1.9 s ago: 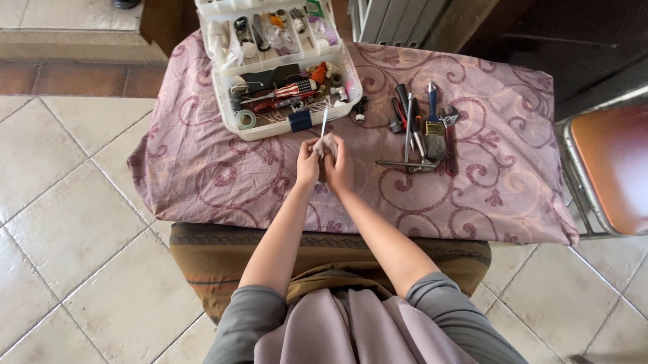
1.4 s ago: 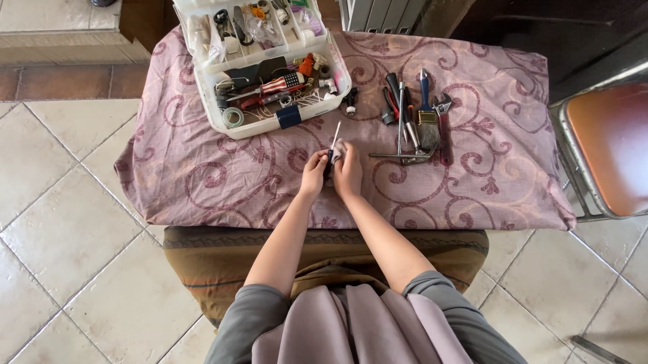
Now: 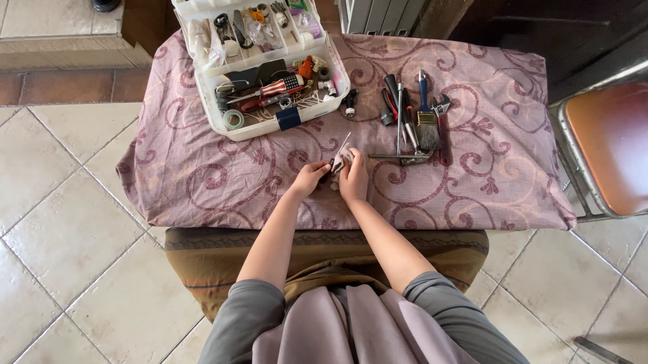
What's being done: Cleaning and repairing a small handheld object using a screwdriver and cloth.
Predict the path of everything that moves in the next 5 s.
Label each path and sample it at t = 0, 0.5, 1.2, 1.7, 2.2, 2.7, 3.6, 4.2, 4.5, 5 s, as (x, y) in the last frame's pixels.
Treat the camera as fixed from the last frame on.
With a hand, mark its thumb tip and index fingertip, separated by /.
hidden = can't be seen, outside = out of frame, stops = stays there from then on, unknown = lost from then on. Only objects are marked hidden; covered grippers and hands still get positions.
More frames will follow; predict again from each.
small black-handled screwdriver: (333, 161) (325, 154) (321, 153) (329, 157) (328, 157) (322, 151) (338, 157) (331, 154) (338, 160) (328, 155)
small pale pink cloth: (343, 159) (329, 164) (326, 169) (339, 159) (335, 164) (328, 165) (347, 158) (338, 161) (345, 160) (335, 163)
left hand: (329, 165)/(333, 164) (319, 159)/(325, 153) (317, 157)/(323, 153) (328, 165)/(328, 159) (325, 163)/(327, 156) (318, 159)/(323, 152) (332, 160)/(336, 157) (328, 161)/(331, 155) (333, 166)/(335, 161) (326, 163)/(328, 154)
right hand: (345, 160)/(350, 147) (331, 170)/(331, 155) (329, 173)/(327, 159) (336, 161)/(345, 147) (331, 165)/(337, 153) (330, 166)/(330, 155) (348, 156)/(352, 143) (333, 161)/(338, 154) (343, 158)/(344, 155) (331, 163)/(337, 155)

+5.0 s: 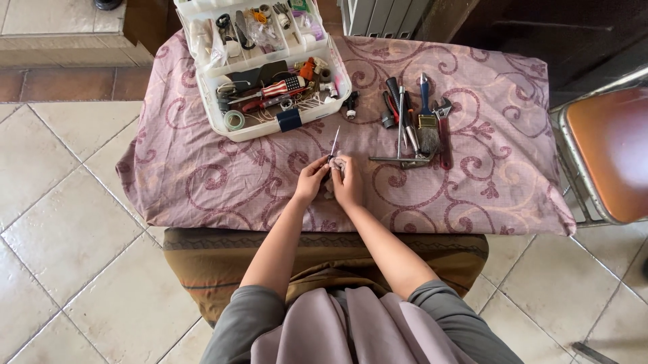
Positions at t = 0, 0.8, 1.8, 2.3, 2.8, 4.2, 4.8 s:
left hand: (328, 165)/(330, 155) (325, 166)/(328, 161) (322, 162)/(324, 153) (321, 159)/(324, 151) (324, 161)/(327, 154) (330, 151)/(331, 142) (329, 150)/(338, 149)

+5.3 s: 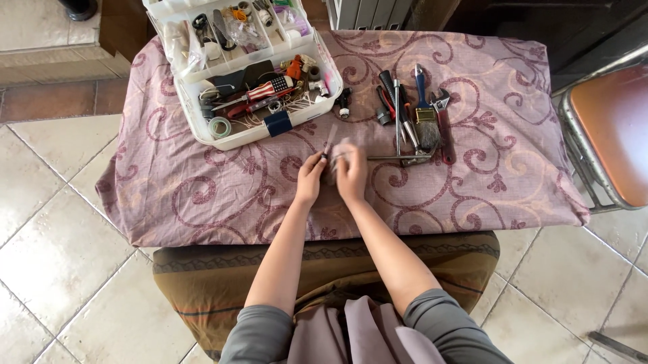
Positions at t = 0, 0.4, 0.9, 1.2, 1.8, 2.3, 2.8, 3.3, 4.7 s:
small pale pink cloth: (341, 153) (344, 155) (340, 153) (329, 167) (332, 160) (351, 144) (344, 155) stops
left hand: (323, 159)/(326, 151) (332, 164)/(333, 154) (328, 160)/(330, 152) (319, 156)/(321, 149) (321, 157)/(324, 150) (330, 163)/(334, 160) (322, 165)/(320, 157) (319, 168)/(322, 154) (317, 173)/(324, 156)
right hand: (340, 152)/(340, 147) (343, 154)/(346, 145) (336, 158)/(340, 151) (326, 167)/(330, 160) (331, 163)/(334, 158) (354, 144)/(355, 133) (344, 154)/(343, 146) (351, 154)/(353, 145) (345, 158)/(347, 148)

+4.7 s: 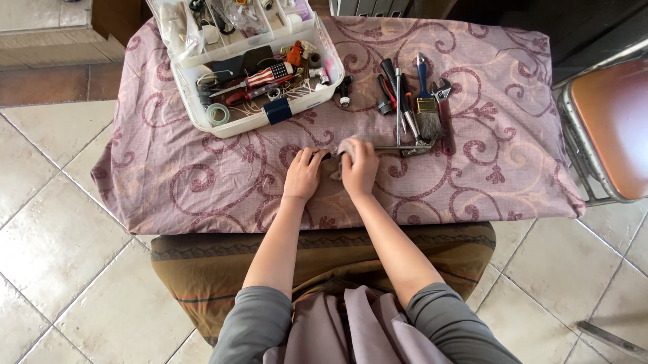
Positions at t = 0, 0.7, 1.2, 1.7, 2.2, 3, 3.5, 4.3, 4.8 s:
small black-handled screwdriver: (327, 155) (329, 152) (324, 153) (329, 153) (321, 152) (325, 153) (314, 150) (325, 145) (329, 142)
small pale pink cloth: (346, 151) (346, 146) (344, 147) (347, 147) (339, 147) (342, 149) (330, 151) stops
left hand: (317, 165)/(325, 147) (320, 154)/(315, 150) (319, 161)/(321, 149) (323, 158)/(321, 149) (323, 157)/(321, 146) (318, 150)/(319, 144) (315, 149)/(315, 142) (328, 159)/(327, 148) (325, 160)/(332, 149)
right hand: (346, 150)/(349, 139) (346, 152)/(347, 138) (339, 153)/(335, 144) (342, 145)/(344, 137) (334, 153)/(335, 144) (337, 152)/(337, 145) (329, 160)/(327, 147) (333, 149)/(333, 140) (330, 145)/(333, 139)

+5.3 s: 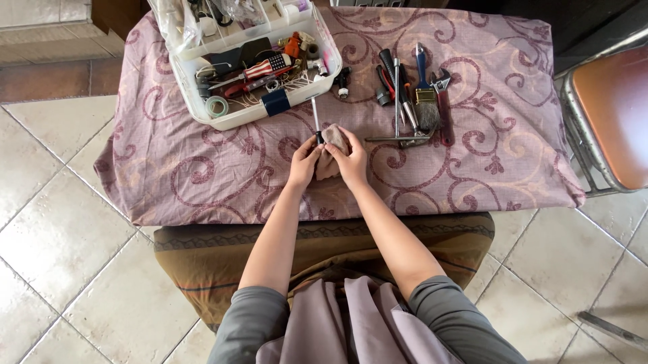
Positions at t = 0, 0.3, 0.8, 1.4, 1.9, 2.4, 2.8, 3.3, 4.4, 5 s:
small black-handled screwdriver: (319, 135) (309, 136) (312, 134) (324, 128) (330, 143) (333, 144) (318, 136) (316, 135) (331, 135) (334, 138)
small pale pink cloth: (333, 145) (341, 143) (343, 138) (337, 142) (337, 131) (344, 127) (324, 150) (323, 150) (337, 141) (341, 142)
left hand: (321, 145)/(321, 135) (309, 140)/(315, 140) (331, 143)/(319, 138) (325, 133)/(330, 126) (330, 148)/(333, 141) (330, 148)/(334, 141) (314, 144)/(319, 135) (313, 143)/(314, 130) (327, 148)/(331, 142) (331, 151)/(332, 142)
right hand: (327, 142)/(337, 127) (356, 125)/(349, 127) (345, 131)/(346, 128) (330, 142)/(336, 137) (335, 130)/(339, 126) (344, 131)/(346, 126) (323, 156)/(326, 145) (325, 156)/(327, 147) (333, 145)/(341, 136) (338, 145)/(345, 137)

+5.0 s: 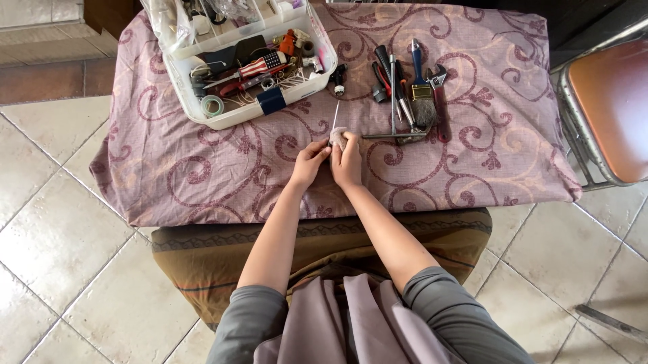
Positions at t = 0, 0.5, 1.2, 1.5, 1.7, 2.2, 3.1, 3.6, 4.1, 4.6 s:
small black-handled screwdriver: (332, 134) (332, 138) (320, 132) (327, 135) (314, 132) (335, 148) (248, 66) (250, 67) (248, 67) hidden
small pale pink cloth: (339, 139) (337, 136) (323, 150) (332, 143) (322, 155) (353, 128) (291, 47) (290, 50) (295, 46) (263, 26)
left hand: (329, 148)/(330, 139) (325, 145)/(329, 136) (312, 139)/(318, 132) (321, 143)/(325, 136) (310, 139)/(317, 132) (330, 151)/(331, 146) (253, 72)/(252, 56) (247, 77)/(245, 61) (252, 69)/(243, 57) (197, 37)/(185, 18)
right hand: (336, 142)/(343, 134) (337, 140)/(340, 130) (321, 158)/(325, 146) (329, 146)/(334, 139) (324, 158)/(325, 150) (352, 131)/(354, 120) (289, 55)/(296, 46) (288, 57)/(291, 44) (285, 50)/(289, 36) (262, 35)/(257, 15)

